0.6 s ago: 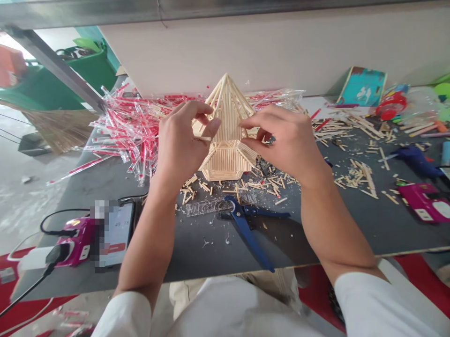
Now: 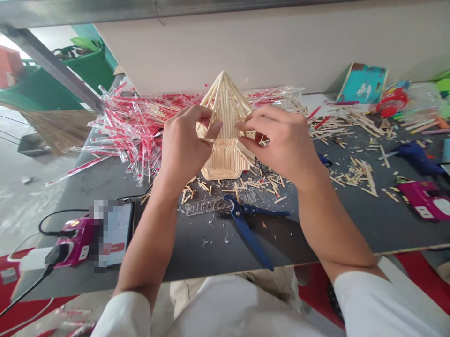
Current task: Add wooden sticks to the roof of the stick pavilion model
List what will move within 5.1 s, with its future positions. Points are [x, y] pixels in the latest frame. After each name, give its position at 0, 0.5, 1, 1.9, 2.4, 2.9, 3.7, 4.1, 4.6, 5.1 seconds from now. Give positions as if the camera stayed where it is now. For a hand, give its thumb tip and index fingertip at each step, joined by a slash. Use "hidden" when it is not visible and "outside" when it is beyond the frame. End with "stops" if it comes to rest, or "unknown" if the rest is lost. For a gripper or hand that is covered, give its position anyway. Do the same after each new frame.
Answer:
thin wooden stick: [207, 139] [206, 140] [207, 141] [198, 142] [171, 139] [194, 170] [220, 205] stops
left hand: [217, 126]/[216, 122] [217, 126]/[216, 123] [216, 126]/[215, 120] [215, 129]/[213, 120] [193, 123]/[195, 115] [216, 178]/[214, 175] [230, 193]/[233, 194] stops
right hand: [244, 138]/[236, 131] [245, 140]/[236, 128] [245, 136]/[236, 132] [257, 131]/[259, 131] [255, 126]/[263, 131] [269, 147]/[275, 149] [247, 143]/[243, 129] [245, 135]/[243, 139] [245, 129]/[245, 132] [244, 134]/[242, 131]

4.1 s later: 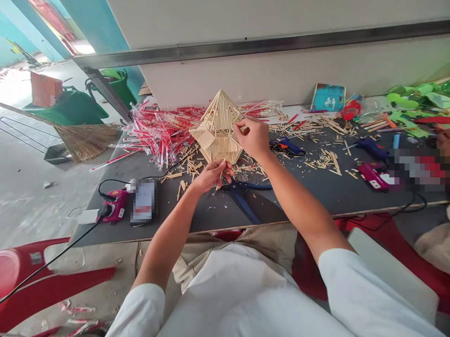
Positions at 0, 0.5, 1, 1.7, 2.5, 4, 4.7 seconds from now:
right hand: [237, 125]/[236, 129] [237, 122]/[236, 124] [237, 126]/[235, 124] [248, 120]/[246, 121] [278, 151]/[288, 146] [230, 125]/[244, 121] [229, 125]/[242, 123]

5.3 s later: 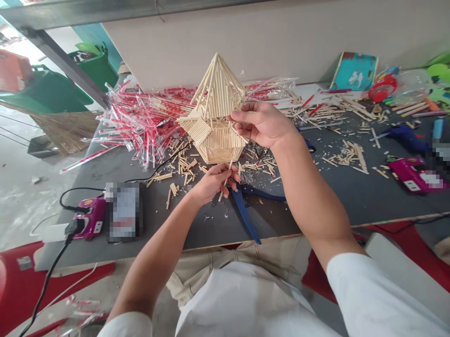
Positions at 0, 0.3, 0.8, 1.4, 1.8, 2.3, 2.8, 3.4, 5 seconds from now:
blue hot glue gun: [307, 143] [307, 143] [307, 143] [307, 143] [307, 143] hidden hidden hidden [307, 98]
thin wooden stick: [226, 181] [226, 181] [226, 181] [226, 181] [232, 182] [241, 128] [238, 122] [237, 128] [243, 131]
left hand: [237, 170]/[237, 171] [237, 170]/[236, 171] [237, 170]/[237, 171] [238, 170]/[237, 171] [239, 170]/[237, 172] [248, 132]/[245, 144] [241, 123]/[239, 140] [239, 125]/[239, 140] [245, 134]/[239, 150]
right hand: [228, 113]/[244, 110] [228, 114]/[245, 110] [228, 101]/[240, 104] [227, 100]/[240, 111] [263, 102]/[266, 111] [242, 100]/[246, 103] [236, 108]/[242, 108] [234, 111]/[241, 110] [297, 111]/[313, 108]

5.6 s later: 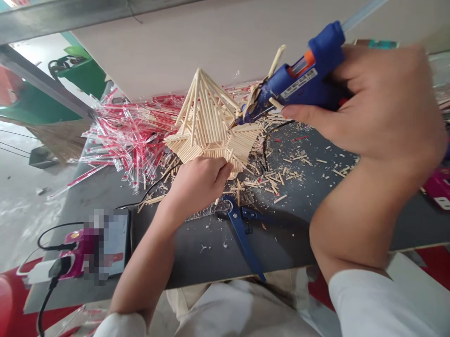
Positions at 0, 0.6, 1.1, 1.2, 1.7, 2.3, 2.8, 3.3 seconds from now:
blue hot glue gun: [304, 80] [328, 65] [340, 52] [344, 47] [341, 54] [306, 77] [294, 94] [290, 102]
thin wooden stick: [229, 159] [225, 175] [241, 168] [244, 167] [257, 161] [212, 147] [176, 125] [185, 124]
left hand: [230, 166]/[219, 182] [232, 167]/[224, 182] [230, 150]/[230, 127] [231, 152]/[235, 128] [234, 164]/[246, 158] [213, 157]/[203, 164] [190, 137]/[186, 129] [191, 137]/[193, 132]
right hand: [280, 112]/[292, 89] [292, 102]/[308, 84] [314, 86]/[317, 74] [314, 83]/[319, 68] [312, 90]/[321, 74] [278, 110]/[293, 76] [280, 119]/[315, 111] [283, 118]/[312, 115]

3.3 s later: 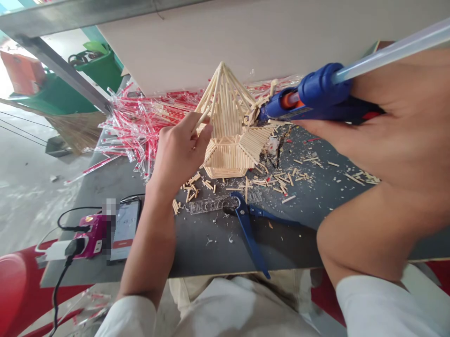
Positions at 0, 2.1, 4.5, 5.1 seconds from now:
blue hot glue gun: [311, 98] [314, 98] [334, 147] hidden
thin wooden stick: [202, 117] [199, 116] [258, 145] [249, 151]
left hand: [208, 130]/[209, 125] [207, 131]/[206, 120] [263, 153]/[265, 166] [259, 142]/[259, 150]
right hand: [305, 113]/[335, 110] [299, 118]/[321, 111] unknown

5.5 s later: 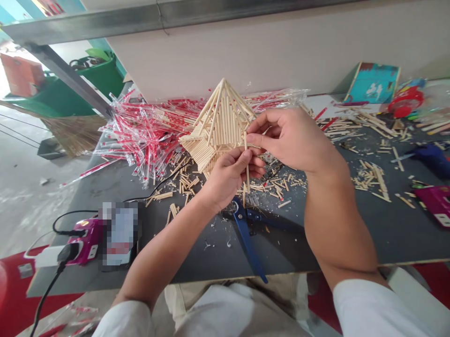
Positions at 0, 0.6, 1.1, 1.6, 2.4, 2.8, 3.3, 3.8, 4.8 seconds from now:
thin wooden stick: [247, 162] [244, 164] [244, 167] [244, 166] [244, 166] [243, 168] [244, 170] [241, 167] [229, 206]
left hand: [253, 150]/[260, 156] [253, 149]/[257, 151] [250, 144]/[250, 148] [250, 146]/[247, 148] [245, 143]/[252, 149] [246, 143]/[251, 149] [246, 142]/[251, 150] [245, 141]/[246, 149] [228, 207]/[231, 208]
right hand: [245, 139]/[249, 137] [241, 141]/[247, 138] [239, 142]/[245, 139] [241, 142]/[245, 141] [238, 142]/[245, 142] [238, 141]/[246, 141] [236, 142]/[246, 141] [238, 142]/[247, 141] [233, 214]/[232, 206]

